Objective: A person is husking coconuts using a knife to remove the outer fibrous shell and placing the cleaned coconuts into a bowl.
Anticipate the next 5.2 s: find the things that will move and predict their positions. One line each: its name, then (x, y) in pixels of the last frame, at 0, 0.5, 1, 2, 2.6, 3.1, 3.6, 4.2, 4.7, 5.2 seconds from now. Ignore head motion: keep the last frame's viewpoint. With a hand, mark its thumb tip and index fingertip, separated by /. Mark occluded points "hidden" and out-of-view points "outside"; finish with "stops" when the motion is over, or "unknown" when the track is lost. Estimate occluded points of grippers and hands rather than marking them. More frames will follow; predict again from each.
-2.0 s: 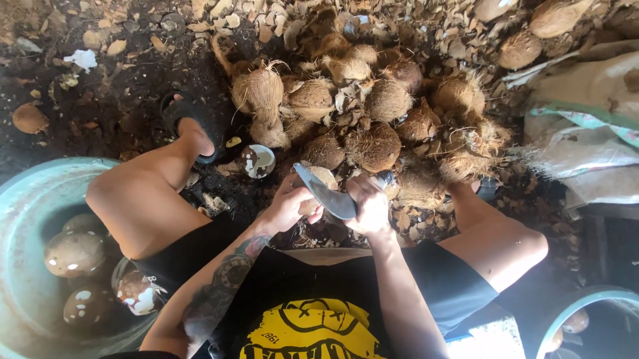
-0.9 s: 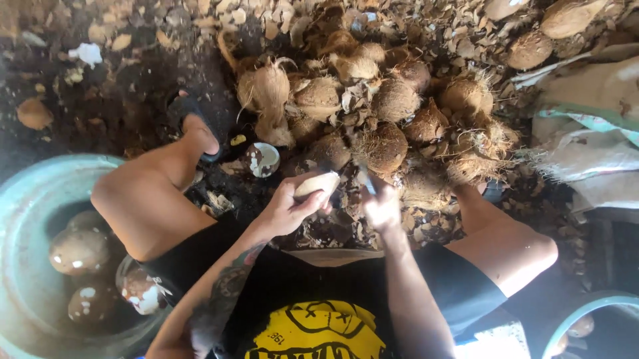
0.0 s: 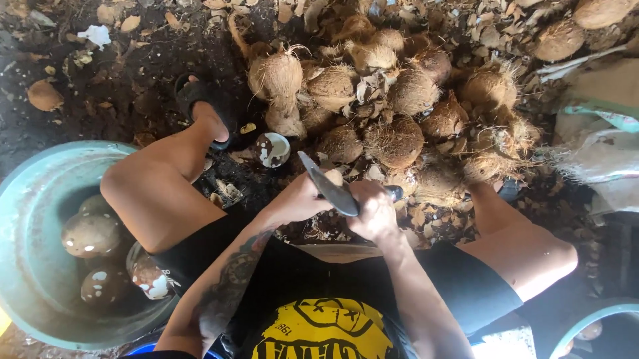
curved machete knife: (334, 191) (339, 178) (373, 134) (364, 118) (364, 118) (364, 118) hidden hidden hidden hidden
small broken coconut piece: (332, 179) (324, 177) (302, 154) (299, 133) (331, 140) (318, 133) hidden hidden hidden hidden
broken-open coconut with white flesh: (272, 150) (272, 150) (272, 150) hidden (279, 160) (304, 130) (293, 135) (42, 241) (113, 254) (117, 256)
left hand: (341, 197)/(342, 193) (333, 194)/(333, 192) (317, 165)/(307, 161) (299, 134)/(294, 130) (276, 154)/(263, 153) (298, 129)/(294, 109) (279, 131)/(274, 112) (8, 241)/(32, 241) (101, 268)/(98, 268) (111, 255)/(98, 260)
right hand: (348, 208)/(351, 199) (351, 193)/(350, 191) (369, 160)/(377, 147) (306, 125)/(308, 128) (333, 147)/(336, 140) (313, 141)/(315, 132) (294, 132)/(313, 106) (53, 224)/(52, 183) (159, 221)/(152, 206) (151, 221)/(140, 206)

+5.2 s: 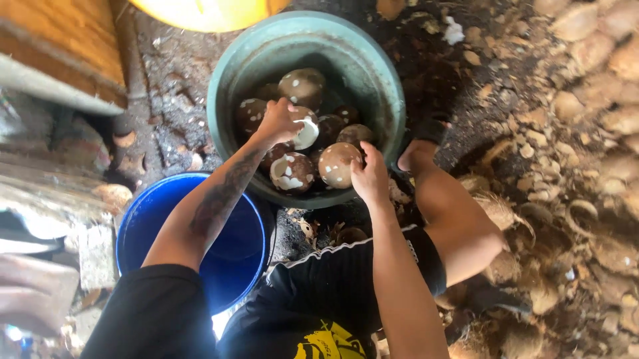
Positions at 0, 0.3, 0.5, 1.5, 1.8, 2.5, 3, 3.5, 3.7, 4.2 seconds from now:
curved machete knife: hidden hidden hidden (500, 318) outside outside outside outside outside outside
whole brown coconut: hidden hidden hidden (462, 298) (454, 292) (505, 310) (451, 281) (464, 274) (455, 268) (462, 277)
left hand: (304, 126)/(292, 113) (381, 136)/(382, 126) (446, 184)/(452, 177) (435, 268)/(434, 257) (446, 309)/(461, 287) (502, 315)/(504, 286) (460, 251)/(445, 253) (463, 235)/(455, 241) (455, 233)/(440, 236) (455, 236)/(450, 240)
right hand: (356, 160)/(362, 143) (455, 187)/(462, 172) (521, 261)/(524, 257) (480, 344)/(483, 338) outside outside outside outside (447, 343)/(446, 344) outside

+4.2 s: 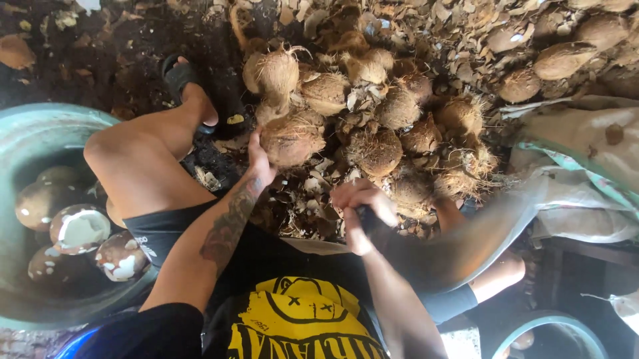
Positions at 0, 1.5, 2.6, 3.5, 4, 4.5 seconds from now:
curved machete knife: (454, 254) (403, 134) (453, 144) (476, 229) (397, 184) (345, 181)
whole brown coconut: (293, 139) (313, 154) (331, 186) (294, 155) (282, 137) (285, 138)
left hand: (256, 124)/(269, 125) (301, 130)/(311, 135) (338, 201)/(325, 169) (279, 133)/(291, 140) (257, 120)/(279, 124) (265, 118)/(283, 121)
right hand: (339, 203)/(340, 205) (336, 159)/(340, 156) (426, 160)/(436, 159) (358, 215)/(373, 218) (329, 230)/(337, 237) (327, 223)/(327, 223)

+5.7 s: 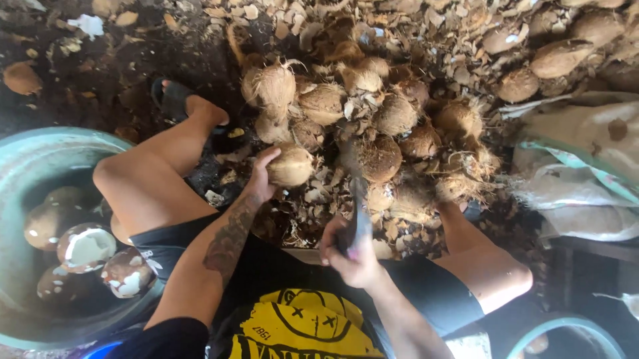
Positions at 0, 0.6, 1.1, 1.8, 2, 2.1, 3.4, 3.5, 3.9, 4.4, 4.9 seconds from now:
curved machete knife: (358, 204) (371, 192) (353, 197) (398, 195) (330, 198) (331, 220) (342, 198) (362, 197) (335, 207) (326, 218) (332, 217)
left hand: (279, 150)/(282, 150) (266, 144)/(279, 143) (274, 148)/(286, 136) (276, 139)/(293, 141) (285, 149)/(288, 149) (285, 145)/(289, 141) (273, 143)/(288, 148) (272, 140)/(289, 145) (265, 136)/(285, 140) (274, 139)/(291, 140) (276, 144)/(289, 146)
right hand: (325, 248)/(321, 247) (330, 236)/(329, 238) (330, 245)/(329, 243) (341, 227)/(340, 232) (322, 230)/(324, 223) (319, 234)/(319, 234) (324, 244)/(322, 242) (329, 245)/(326, 247) (328, 240)/(328, 242) (311, 244)/(318, 247) (318, 233)/(316, 232)

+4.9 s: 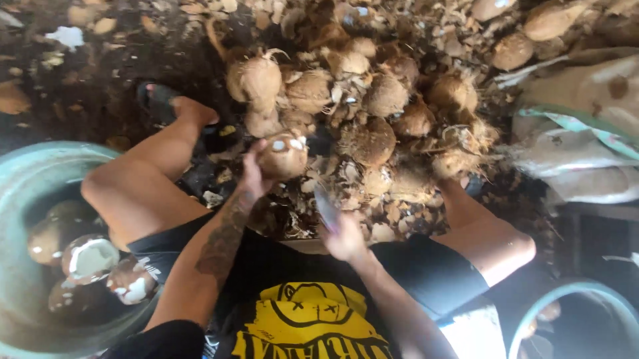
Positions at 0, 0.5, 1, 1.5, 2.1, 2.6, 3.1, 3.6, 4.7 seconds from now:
curved machete knife: (326, 204) (419, 251) (449, 249) (401, 188) (411, 213) (352, 189) (332, 179) (322, 203) (323, 201)
whole brown coconut: (283, 156) (278, 158) (281, 160) (281, 160) (287, 160) (277, 153) (276, 153) (277, 157) (269, 156)
left hand: (262, 138)/(277, 138) (260, 142)/(275, 143) (269, 141)/(276, 141) (265, 142)/(278, 135) (267, 143)/(281, 138) (254, 133)/(276, 131) (254, 135)/(265, 133) (256, 134)/(270, 136) (252, 132)/(282, 136)
right hand: (313, 222)/(312, 221) (330, 229)/(331, 232) (324, 225)/(325, 224) (334, 227)/(333, 234) (334, 241)/(364, 200) (335, 231)/(334, 241) (329, 223)/(327, 233) (313, 233)/(316, 232) (322, 229)/(325, 230)

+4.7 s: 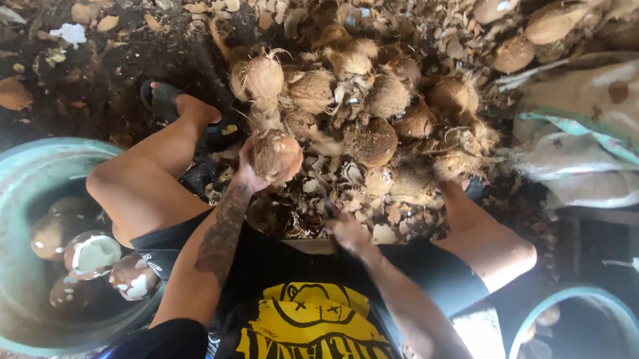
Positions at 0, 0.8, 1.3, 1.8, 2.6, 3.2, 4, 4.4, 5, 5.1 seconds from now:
curved machete knife: (329, 202) (346, 177) (343, 183) (334, 210) (382, 172) (373, 170) (336, 201) (413, 177) (424, 168) (488, 270)
whole brown coconut: (276, 157) (281, 157) (279, 158) (281, 159) (284, 160) (278, 153) (283, 155) (285, 159) (285, 169) (285, 167)
left hand: (260, 133)/(289, 137) (255, 127)/(282, 128) (256, 124)/(279, 126) (264, 130)/(278, 131) (271, 129)/(283, 135) (259, 128)/(277, 132) (273, 135)/(278, 140) (270, 132)/(286, 142) (278, 147)/(276, 148) (280, 141)/(275, 144)
right hand: (327, 230)/(330, 231) (339, 216)/(334, 231) (339, 214)/(341, 209) (322, 223)/(327, 225) (351, 211)/(346, 217) (340, 211)/(337, 215) (317, 219)/(322, 207) (344, 219)/(341, 224) (356, 217)/(352, 222) (355, 226)/(354, 223)

